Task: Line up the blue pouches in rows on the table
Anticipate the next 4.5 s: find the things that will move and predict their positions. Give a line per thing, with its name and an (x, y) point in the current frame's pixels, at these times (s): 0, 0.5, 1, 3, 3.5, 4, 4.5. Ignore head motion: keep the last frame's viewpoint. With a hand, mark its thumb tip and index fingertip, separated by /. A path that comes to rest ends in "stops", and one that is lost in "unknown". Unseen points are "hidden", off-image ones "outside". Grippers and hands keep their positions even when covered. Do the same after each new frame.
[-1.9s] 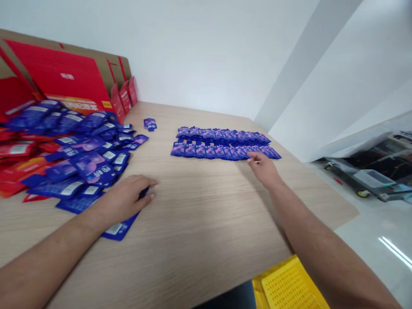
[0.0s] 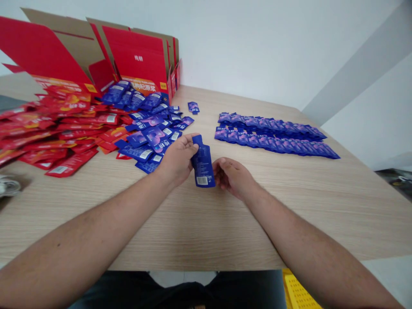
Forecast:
blue pouch: (203, 165) (204, 167) (228, 139) (226, 133) stops
blue pouch: (148, 166) (148, 166) (148, 166) (148, 166) (148, 166) (140, 167) (167, 156)
left hand: (200, 147)/(199, 136) (200, 147)/(196, 142) (205, 162)/(206, 155) (209, 168)/(212, 165) (216, 193)/(215, 193) unknown
right hand: (213, 161)/(210, 171) (206, 175)/(207, 179) (230, 141)/(236, 147) (237, 139)/(237, 137) (188, 157)/(187, 154) (148, 179)/(153, 164) (173, 156)/(178, 159)

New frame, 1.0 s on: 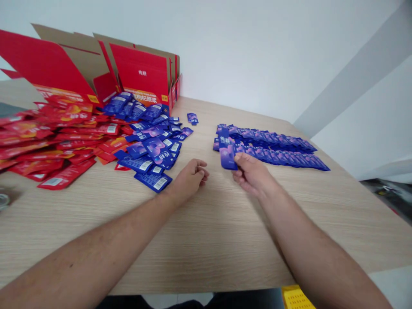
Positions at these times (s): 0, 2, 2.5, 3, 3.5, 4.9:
blue pouch: (154, 180) (154, 180) (154, 180) (141, 180) (170, 170) (239, 148)
left hand: (204, 174)/(206, 166) (208, 179)/(212, 177) (215, 206)/(214, 206) unknown
right hand: (229, 155)/(235, 160) (235, 151)/(235, 149) (188, 168)/(187, 165) (147, 191)/(152, 175) (174, 168)/(179, 171) (245, 145)/(246, 149)

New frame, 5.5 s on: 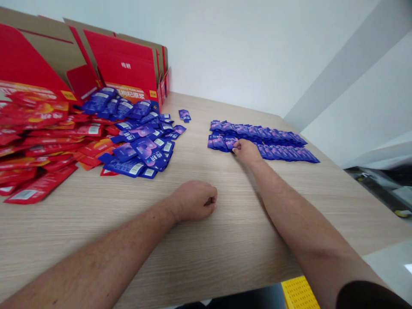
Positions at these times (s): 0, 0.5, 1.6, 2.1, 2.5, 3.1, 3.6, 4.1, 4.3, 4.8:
blue pouch: (148, 152) (148, 152) (148, 152) (148, 152) (148, 152) (151, 150) (176, 165) (193, 184) stops
bunch of blue pouches: (134, 167) (134, 167) (134, 167) (134, 167) (134, 167) (150, 166) (171, 175) (188, 192) (192, 197) (185, 206)
left hand: (210, 206)/(211, 206) (210, 206)/(211, 206) (209, 197)/(209, 200) (203, 188)/(204, 189) (194, 188)/(196, 187) (156, 157)/(142, 138) (185, 170)/(175, 151) (203, 198)/(199, 171) (195, 193)/(194, 165) (184, 182)/(183, 164)
right hand: (234, 149)/(234, 147) (229, 148)/(230, 145) (215, 184)/(213, 182) (220, 178)/(217, 175) (221, 178)/(218, 178) (223, 177)/(219, 176) (224, 175)/(220, 175) (224, 175)/(220, 174) (224, 175)/(221, 174) (219, 180)/(225, 180)

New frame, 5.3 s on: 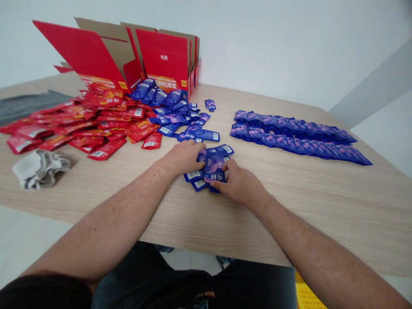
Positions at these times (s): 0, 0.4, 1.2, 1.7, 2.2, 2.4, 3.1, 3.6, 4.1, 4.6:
blue pouch: (215, 168) (216, 168) (219, 169) (223, 163) (226, 168) (226, 171) (232, 154) (230, 153) (230, 149) (278, 132)
left hand: (203, 163)/(205, 148) (204, 163)/(204, 149) (207, 163)/(205, 151) (206, 165)/(205, 151) (216, 162)/(219, 162) (217, 164)/(218, 166) (219, 154)/(217, 157) (220, 157)/(214, 160) (220, 156)/(215, 159) (218, 160)/(218, 161)
right hand: (210, 180)/(222, 170) (221, 177)/(223, 167) (217, 180)/(219, 159) (231, 165)/(230, 152) (234, 161)/(233, 149) (233, 162)/(233, 150) (232, 164)/(231, 164) (232, 162)/(235, 166) (235, 158)/(236, 162) (279, 136)/(283, 139)

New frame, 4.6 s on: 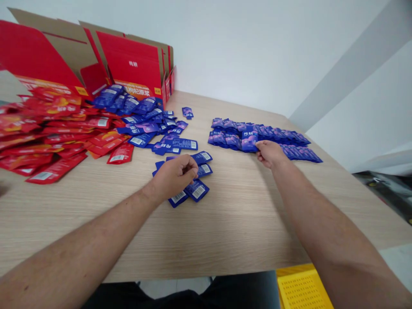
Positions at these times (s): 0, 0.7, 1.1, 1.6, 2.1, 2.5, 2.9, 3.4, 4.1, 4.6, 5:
blue pouch: hidden hidden (193, 160) (190, 162) (191, 157) (198, 163) (206, 164) (268, 148) (259, 146) stops
left hand: (196, 171)/(196, 172) (197, 172)/(195, 173) (191, 166)/(191, 167) (187, 170)/(187, 157) (181, 160)/(182, 158) (196, 177)/(196, 170) (202, 180)/(201, 173) (201, 179)/(199, 175) (200, 179)/(199, 176) stops
right hand: (252, 142)/(255, 145) (247, 144)/(248, 146) (254, 143)/(253, 145) (215, 167)/(213, 165) (199, 160)/(203, 163) (195, 163)/(196, 169) (213, 163)/(215, 169) (271, 145)/(275, 146) (261, 144)/(261, 147) (262, 145)/(261, 147) (267, 140)/(266, 142)

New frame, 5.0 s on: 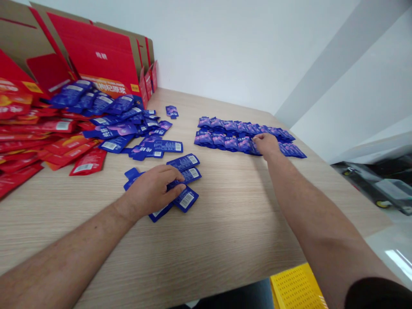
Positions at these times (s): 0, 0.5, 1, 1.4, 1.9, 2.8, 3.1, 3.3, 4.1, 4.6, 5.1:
blue pouch: (185, 198) (185, 198) (185, 197) (181, 192) (208, 177) (260, 148) (257, 148) (256, 148) stops
blue pouch: (190, 175) (190, 175) (190, 175) (190, 175) (190, 175) (190, 175) (190, 175) (190, 175) (190, 175) (182, 176) (201, 172)
left hand: (182, 184)/(183, 182) (173, 181)/(180, 174) (178, 204)/(186, 183) (168, 195)/(184, 182) (166, 189)/(180, 179) (166, 190)/(181, 181) (166, 190)/(181, 181) (165, 190)/(181, 181) (174, 178)/(173, 167) (173, 178)/(173, 170) (162, 172)/(171, 169)
right hand: (254, 139)/(253, 140) (223, 178)/(219, 177) (183, 211)/(187, 191) (187, 200)/(188, 192) (222, 174)/(222, 178) (264, 150)/(268, 148) (259, 147)/(263, 147) (257, 147)/(262, 145) (230, 168)/(231, 165) (193, 177)/(189, 170) (217, 171)/(215, 173)

